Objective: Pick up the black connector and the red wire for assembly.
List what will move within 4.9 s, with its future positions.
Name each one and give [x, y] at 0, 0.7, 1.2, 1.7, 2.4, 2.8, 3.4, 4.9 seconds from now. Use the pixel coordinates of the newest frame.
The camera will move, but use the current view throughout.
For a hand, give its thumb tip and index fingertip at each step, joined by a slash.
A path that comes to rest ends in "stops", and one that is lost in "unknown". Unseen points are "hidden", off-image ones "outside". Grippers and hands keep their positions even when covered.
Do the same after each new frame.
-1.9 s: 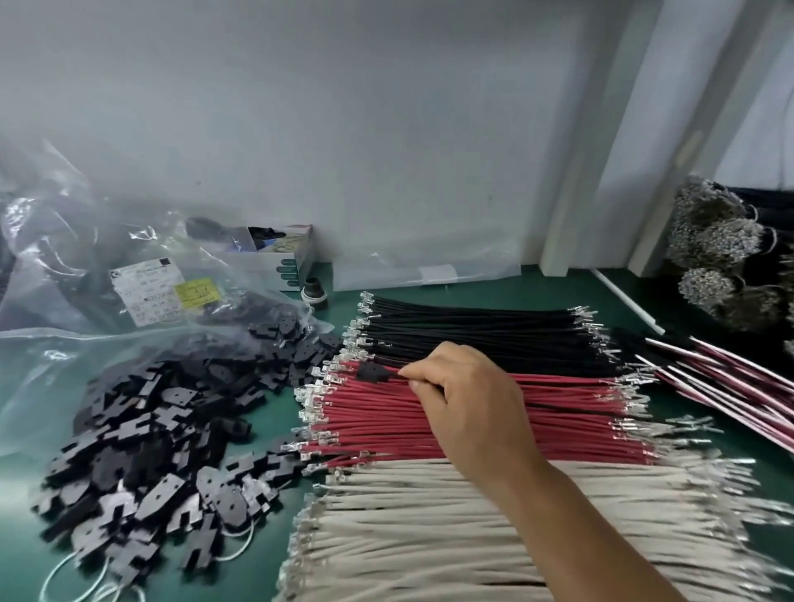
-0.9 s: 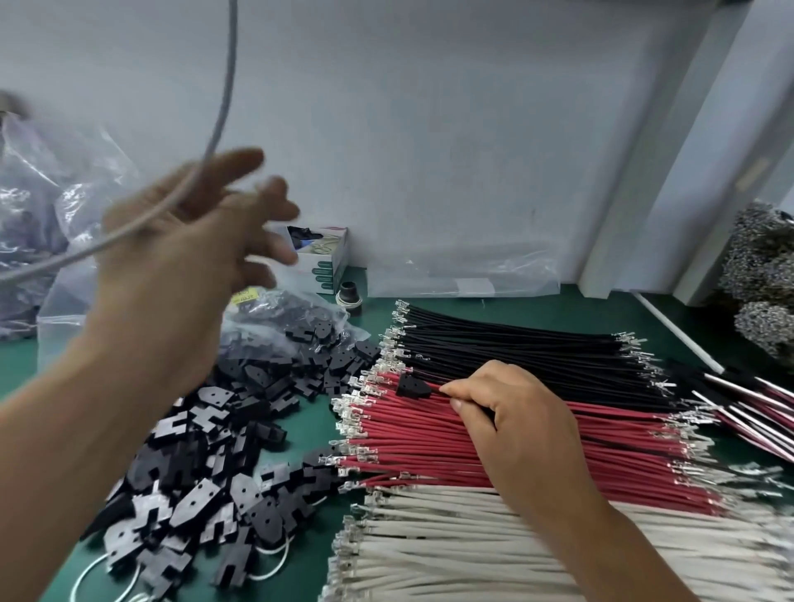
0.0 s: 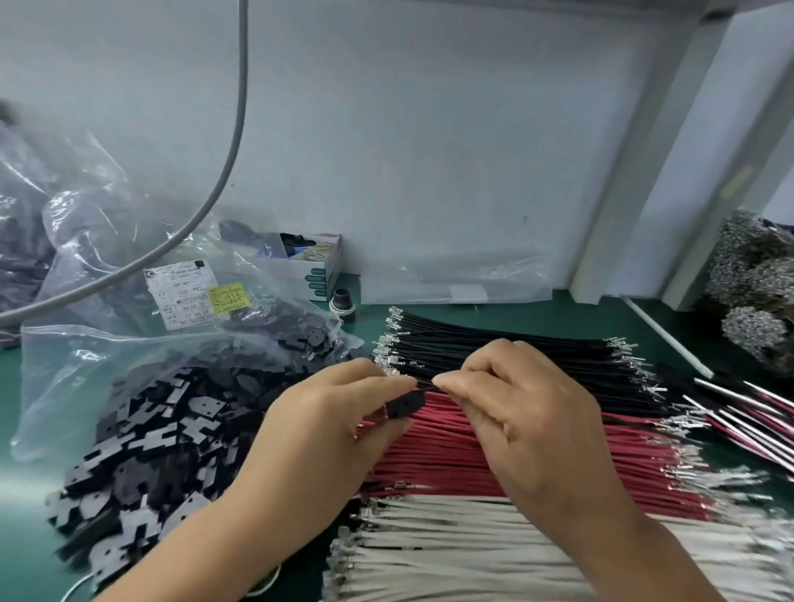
black connector: [404, 403] [383, 422] [407, 410] [357, 384] [382, 396] [381, 395] [381, 408] [384, 414]
black wire: [608, 420] [587, 453] [628, 460] [530, 400] [442, 411] [456, 410] [437, 425] [443, 428]
red wire: hidden hidden hidden [409, 410] [446, 399] [454, 390] [434, 410] [440, 419]
left hand: [406, 428]/[421, 376] [395, 443]/[392, 408] [408, 420]/[411, 389] [371, 399]/[377, 358] [383, 413]/[384, 386] [389, 411]/[385, 385] [390, 423]/[394, 392] [395, 433]/[400, 400]
right hand: [459, 391]/[446, 377] [424, 408]/[421, 410] [450, 395]/[448, 391] [414, 422]/[408, 408] [462, 403]/[457, 405] [480, 380]/[477, 383] [448, 412]/[443, 408] [464, 440]/[451, 442]

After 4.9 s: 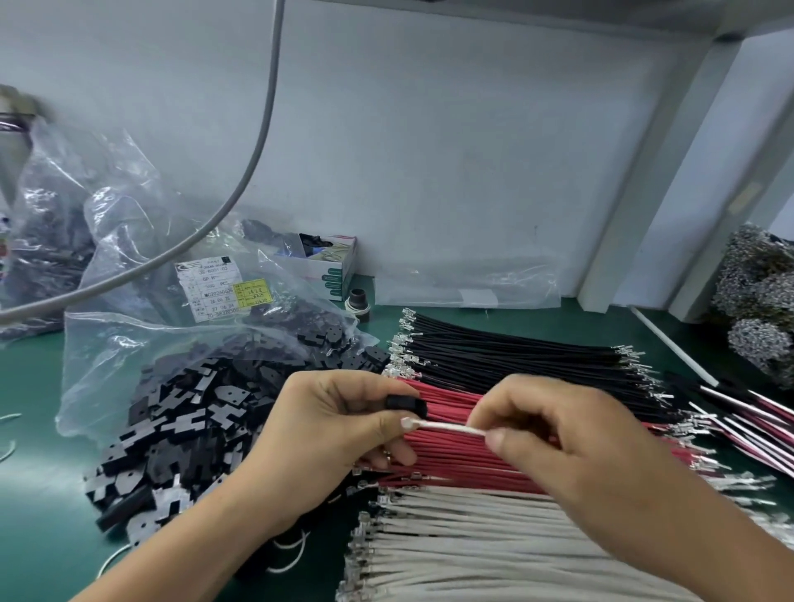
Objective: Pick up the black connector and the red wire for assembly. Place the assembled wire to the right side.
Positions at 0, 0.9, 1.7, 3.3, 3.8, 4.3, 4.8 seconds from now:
black connector: [406, 405] [411, 404] [416, 426] [742, 389] hidden hidden hidden
black wire: [462, 420] [561, 440] [527, 453] hidden hidden hidden hidden
red wire: [459, 411] [478, 414] [457, 430] outside hidden hidden hidden
white wire: [469, 431] [481, 422] [524, 453] outside hidden hidden hidden
black wire: hidden hidden hidden hidden hidden [468, 360] [522, 262]
left hand: [416, 422]/[420, 392] [422, 423]/[423, 397] [433, 448]/[437, 420] [341, 408]/[349, 407] [328, 408]/[338, 370] [330, 403]/[333, 382] [334, 402]/[323, 388]
right hand: [482, 430]/[471, 431] [491, 432]/[493, 433] [467, 442]/[470, 446] outside [470, 354]/[459, 341] [466, 362]/[456, 350] [534, 269]/[521, 257]

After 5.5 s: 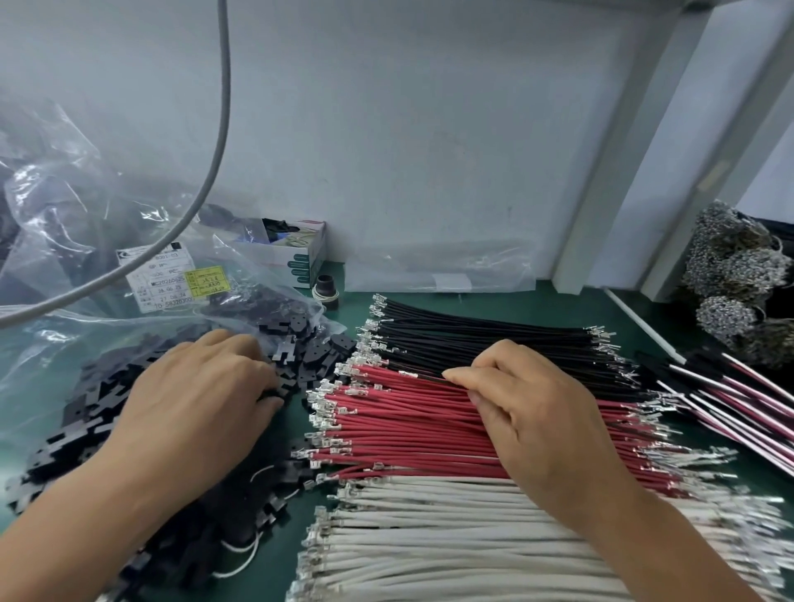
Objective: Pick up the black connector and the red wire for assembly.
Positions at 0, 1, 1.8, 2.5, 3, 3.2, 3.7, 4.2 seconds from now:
black connector: [270, 393] [354, 407] [351, 384] [369, 405] [375, 416] [378, 417] [375, 409] [341, 360]
black wire: [440, 380] [439, 392] [432, 397] [425, 408] [419, 413] [413, 414] [406, 403] [505, 368]
left hand: [293, 390]/[281, 384] [360, 402]/[368, 383] [361, 421]/[371, 367] [374, 437]/[377, 395] [384, 442]/[394, 408] [391, 436]/[398, 404] [384, 423]/[392, 398] [354, 374]/[349, 355]
right hand: [476, 393]/[451, 373] [456, 385]/[451, 390] [449, 395]/[443, 404] [438, 403]/[435, 415] [428, 406]/[428, 416] [423, 402]/[420, 411] [416, 389]/[420, 395] [407, 412]/[399, 402]

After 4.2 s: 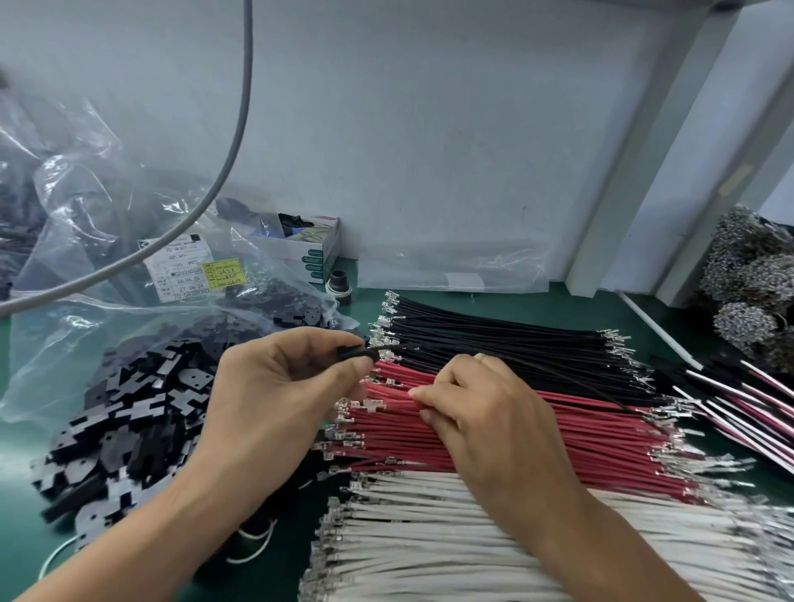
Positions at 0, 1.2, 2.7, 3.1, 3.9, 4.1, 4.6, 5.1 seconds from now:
black connector: [357, 354] [379, 374] [372, 384] [374, 390] [379, 391] [379, 392] [386, 401] [384, 410]
black wire: [521, 366] [431, 391] [493, 411] [445, 410] [436, 410] [439, 409] [426, 417] [418, 425]
red wire: [404, 391] [428, 378] [518, 409] [519, 412] [432, 391] [435, 389] [423, 409] [417, 420]
white wire: hidden hidden hidden [414, 490] [435, 400] [436, 395] [426, 401] [418, 414]
left hand: [370, 367]/[365, 349] [370, 362]/[384, 364] [385, 399]/[388, 379] [383, 408]/[389, 378] [389, 413]/[395, 379] [389, 410]/[396, 380] [398, 419]/[405, 396] [394, 423]/[405, 399]
right hand: [419, 408]/[411, 398] [464, 380]/[454, 371] [397, 511]/[400, 475] [413, 494]/[417, 490] [455, 390]/[452, 401] [458, 383]/[458, 395] [439, 395]/[439, 406] [435, 399]/[441, 411]

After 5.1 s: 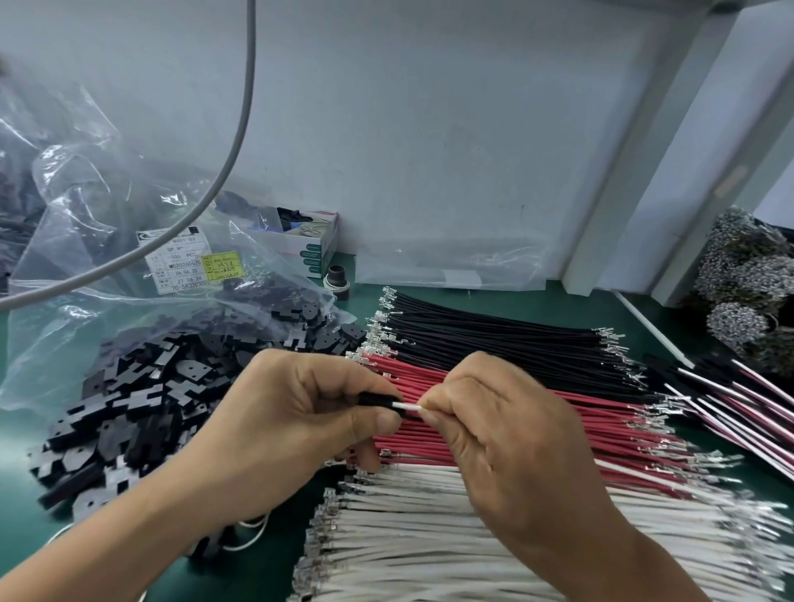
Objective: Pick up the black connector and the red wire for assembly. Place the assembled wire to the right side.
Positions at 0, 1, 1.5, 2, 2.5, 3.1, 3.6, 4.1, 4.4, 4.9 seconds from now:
red wire: [412, 412] outside hidden hidden hidden hidden hidden hidden hidden hidden
white wire: [413, 407] outside hidden hidden hidden hidden hidden hidden hidden hidden
black connector: hidden hidden [281, 396] [290, 349] [311, 358] [341, 370] [358, 383] [371, 396] [365, 396] [374, 394]
black wire: hidden hidden hidden hidden [437, 317] [443, 367] [433, 381] [431, 385] [419, 392] [411, 396]
left hand: [390, 414]/[400, 392] [251, 438]/[263, 425] [284, 417]/[294, 403] [304, 342]/[314, 336] [311, 331]/[322, 325] [358, 386]/[370, 358] [374, 402]/[384, 376] [391, 409]/[404, 387] [389, 415]/[396, 389] [390, 412]/[392, 389]
right hand: [430, 393]/[436, 404] outside [558, 344]/[538, 333] [433, 327]/[426, 314] [447, 313]/[436, 314] [463, 365]/[458, 359] [451, 382]/[448, 378] [451, 380]/[447, 380] [431, 396]/[428, 392] [420, 393]/[420, 395]

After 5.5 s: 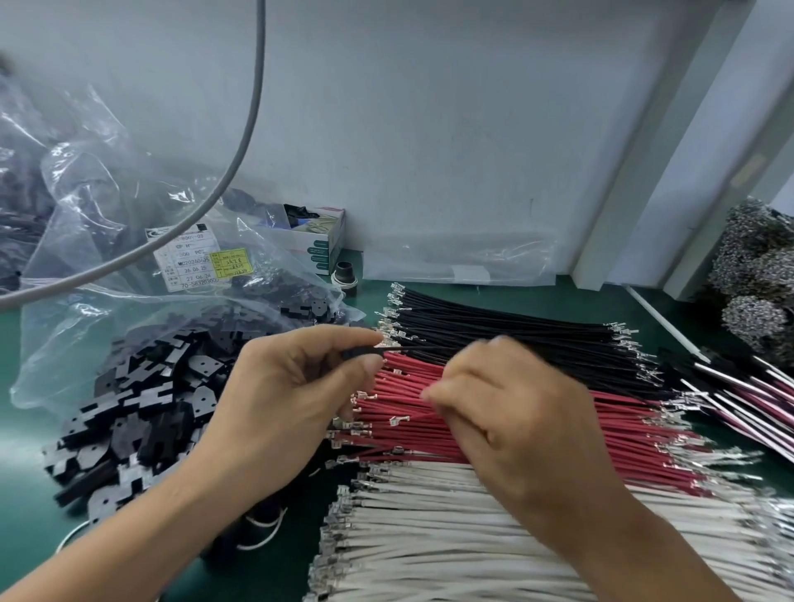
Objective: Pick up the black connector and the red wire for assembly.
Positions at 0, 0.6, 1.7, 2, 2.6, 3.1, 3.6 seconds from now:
black connector: [360, 354] [386, 364] [397, 383] [394, 387] [382, 372] [382, 377] [385, 378]
black wire: [453, 350] [442, 376] [426, 395] [432, 399] [511, 400] [511, 406] [436, 393]
red wire: hidden [433, 364] [412, 382] [431, 390] [511, 392] [511, 398] [436, 380]
white wire: hidden hidden hidden hidden hidden [406, 550] [438, 387]
left hand: [373, 366]/[382, 335] [378, 374]/[394, 356] [410, 383]/[412, 370] [400, 403]/[416, 381] [391, 388]/[398, 363] [390, 389]/[398, 361] [388, 400]/[397, 368]
right hand: [435, 393]/[433, 393] [457, 374]/[440, 357] [443, 373]/[433, 368] [445, 388]/[447, 395] [390, 592]/[388, 562] [389, 562]/[380, 515] [446, 397]/[445, 407]

